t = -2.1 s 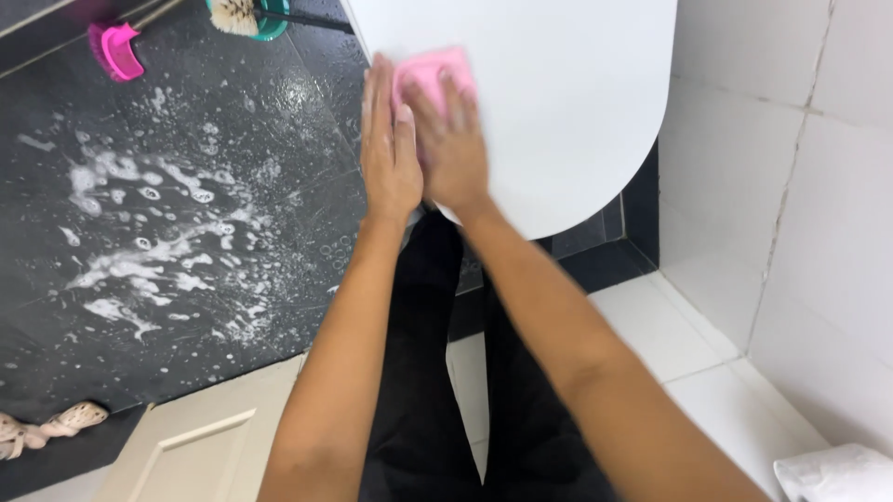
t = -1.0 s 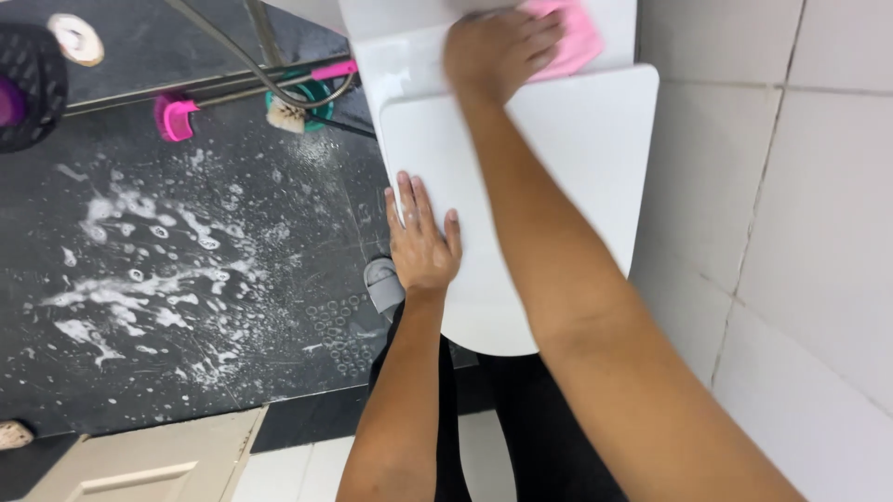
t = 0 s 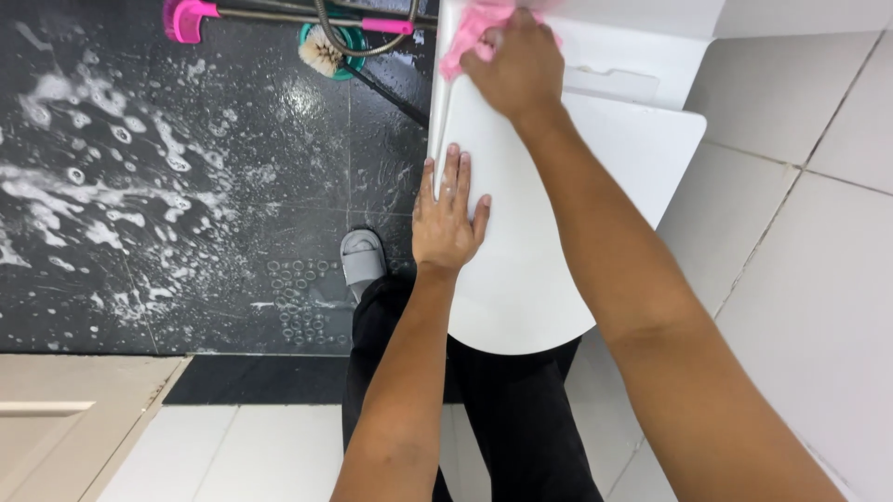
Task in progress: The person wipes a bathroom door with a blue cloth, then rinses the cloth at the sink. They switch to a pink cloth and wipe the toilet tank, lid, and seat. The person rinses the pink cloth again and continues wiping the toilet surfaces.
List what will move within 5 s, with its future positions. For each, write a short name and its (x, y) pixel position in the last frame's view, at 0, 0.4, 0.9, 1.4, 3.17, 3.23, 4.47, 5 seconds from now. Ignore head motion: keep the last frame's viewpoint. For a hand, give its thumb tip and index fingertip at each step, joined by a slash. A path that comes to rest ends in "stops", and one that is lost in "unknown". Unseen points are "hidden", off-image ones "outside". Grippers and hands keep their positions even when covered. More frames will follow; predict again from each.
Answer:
pink cloth: (481, 35) (511, 41) (659, 56) (401, 89) hidden (638, 196) (553, 138) (527, 187)
left hand: (484, 196)/(465, 155) (488, 192)/(468, 151) (489, 195)/(469, 153) (431, 218)/(399, 189) (505, 225)/(491, 188) (507, 227)/(492, 190) (493, 234)/(483, 199) (481, 233)/(462, 197)
right hand: (457, 63)/(473, 47) (508, 64)/(523, 51) (645, 71)/(662, 68) (411, 135)/(419, 115) unknown

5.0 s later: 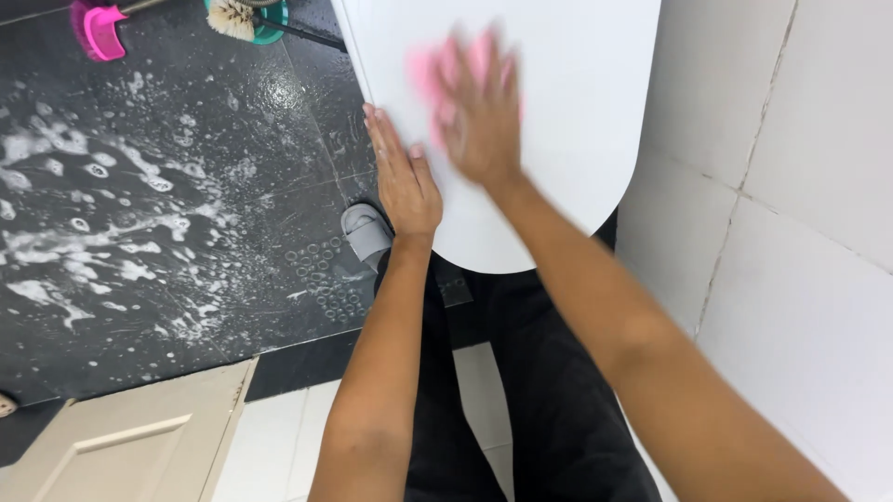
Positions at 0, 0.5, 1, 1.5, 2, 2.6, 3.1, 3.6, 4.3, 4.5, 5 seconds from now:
pink cloth: (458, 77) (454, 118) (451, 162) (606, 174) (594, 211) (790, 262) outside outside outside outside outside
white toilet lid: (509, 112) (509, 112) (509, 112) (509, 112) (500, 94) (623, 139) outside outside outside outside outside
left hand: (415, 147)/(377, 112) (392, 153)/(366, 121) (349, 178)/(377, 147) (437, 232)/(409, 208) (406, 217)/(415, 215) (436, 274)/(399, 221) unknown

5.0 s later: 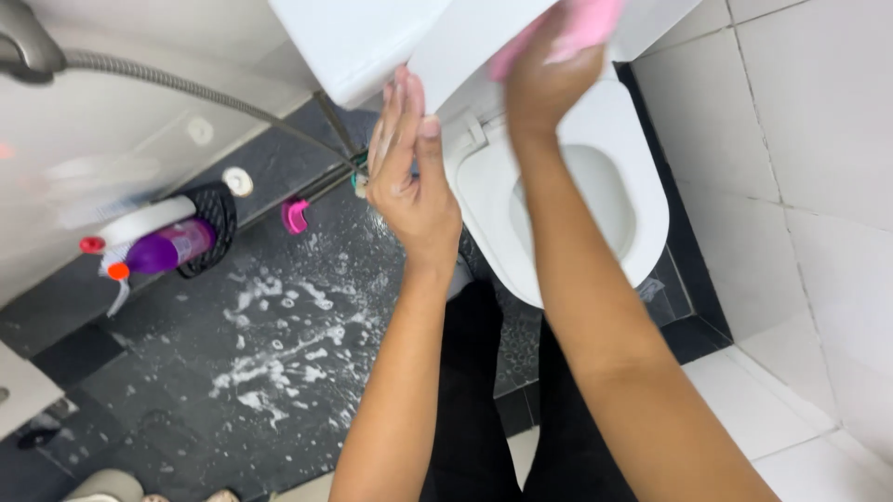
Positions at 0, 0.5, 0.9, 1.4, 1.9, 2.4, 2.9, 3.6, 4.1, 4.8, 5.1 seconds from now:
pink cloth: (572, 25) (664, 9) (473, 130) (528, 97) (459, 141) (471, 108) (477, 116) (485, 124) (551, 216) (511, 278) (384, 481)
white toilet lid: (488, 42) (505, 47) (497, 50) (505, 59) (487, 78) (471, 90) (496, 84) (538, 73) stops
left hand: (430, 119)/(413, 78) (430, 123)/(408, 90) (429, 125)/(410, 93) (433, 129)/(417, 99) (416, 141)/(399, 105) (428, 190)/(432, 170) (478, 171)/(479, 154) (456, 215)/(456, 209) (525, 230)/(532, 218) (501, 277)/(488, 279) (359, 476)/(324, 452)
right hand: (572, 2)/outside (632, 5)/outside (456, 128)/(480, 120) (519, 94)/(509, 80) (449, 148)/(461, 133) (447, 121)/(470, 103) unknown

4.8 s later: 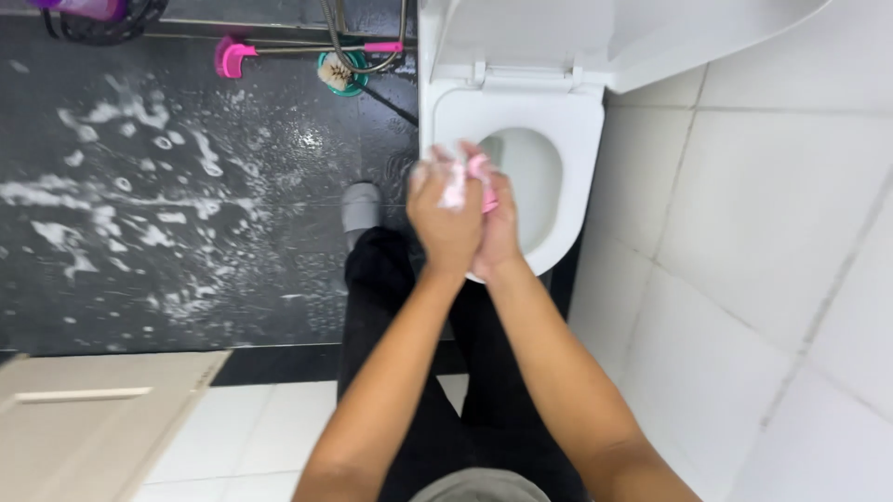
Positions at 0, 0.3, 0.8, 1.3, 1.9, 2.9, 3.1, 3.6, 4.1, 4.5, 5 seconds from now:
pink cloth: (477, 181) (282, 291) outside outside hidden outside outside outside outside outside outside
left hand: (467, 178)/(454, 175) (259, 273)/(237, 228) outside outside unknown
right hand: (486, 171)/(458, 152) (272, 238)/(243, 231) outside outside unknown

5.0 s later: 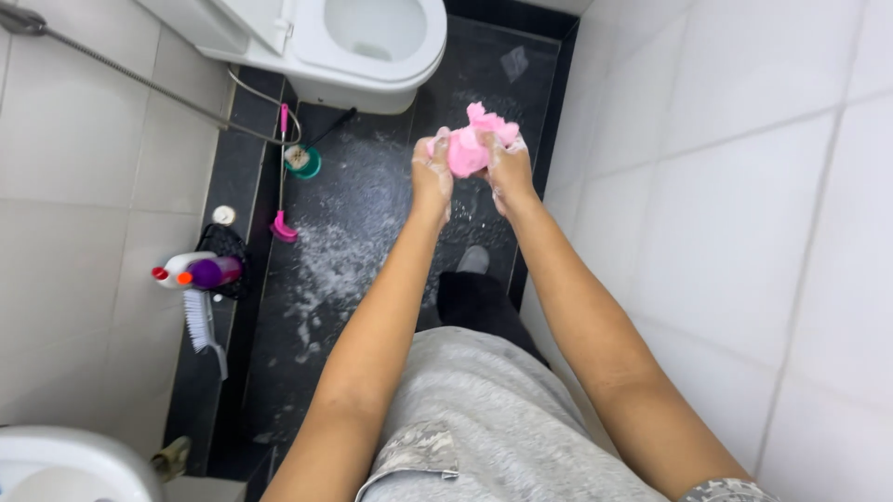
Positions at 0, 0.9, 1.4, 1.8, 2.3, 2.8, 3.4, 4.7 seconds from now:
pink cloth: (472, 144) outside outside outside outside outside outside outside
left hand: (446, 134)/(450, 143) outside outside outside outside outside outside outside
right hand: (482, 131)/(477, 130) outside outside outside outside outside outside outside

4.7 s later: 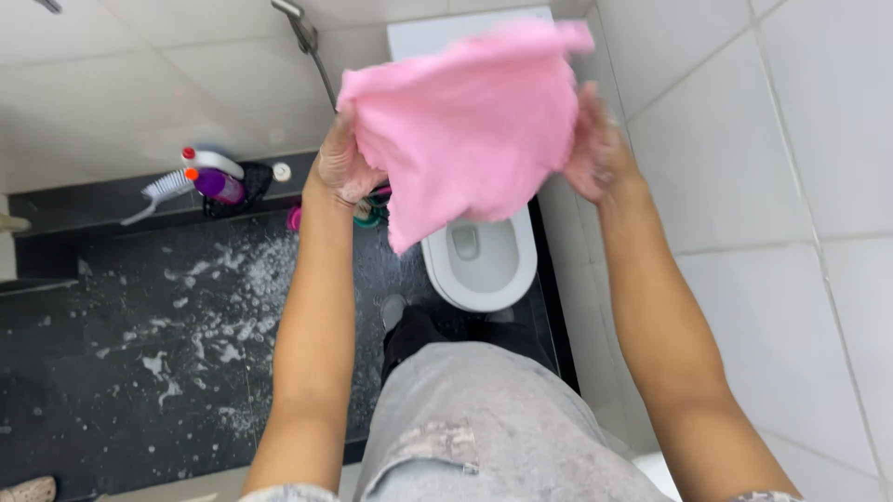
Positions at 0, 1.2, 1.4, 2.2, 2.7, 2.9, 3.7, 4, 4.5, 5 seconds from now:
pink cloth: (460, 128) (533, 164) (520, 153) (499, 190) (505, 231) (532, 222) (520, 204) (474, 196) (484, 194) (441, 199)
left hand: (374, 121)/(395, 105) (451, 139)/(442, 136) (464, 123)/(465, 133) (470, 157)/(472, 149) (488, 226)/(503, 232) (515, 220)/(521, 223) (442, 236)/(430, 224) (437, 236)/(423, 225) (421, 244)/(422, 235) (401, 259)/(405, 256)
right hand: (559, 111)/(538, 106) (610, 163)/(626, 153) (582, 152)/(600, 136) (517, 189)/(506, 170) (496, 225)/(499, 224) (524, 221)/(532, 218) (505, 221)/(507, 204) (449, 213)/(450, 198) (462, 194)/(466, 192) (428, 210)/(430, 191)

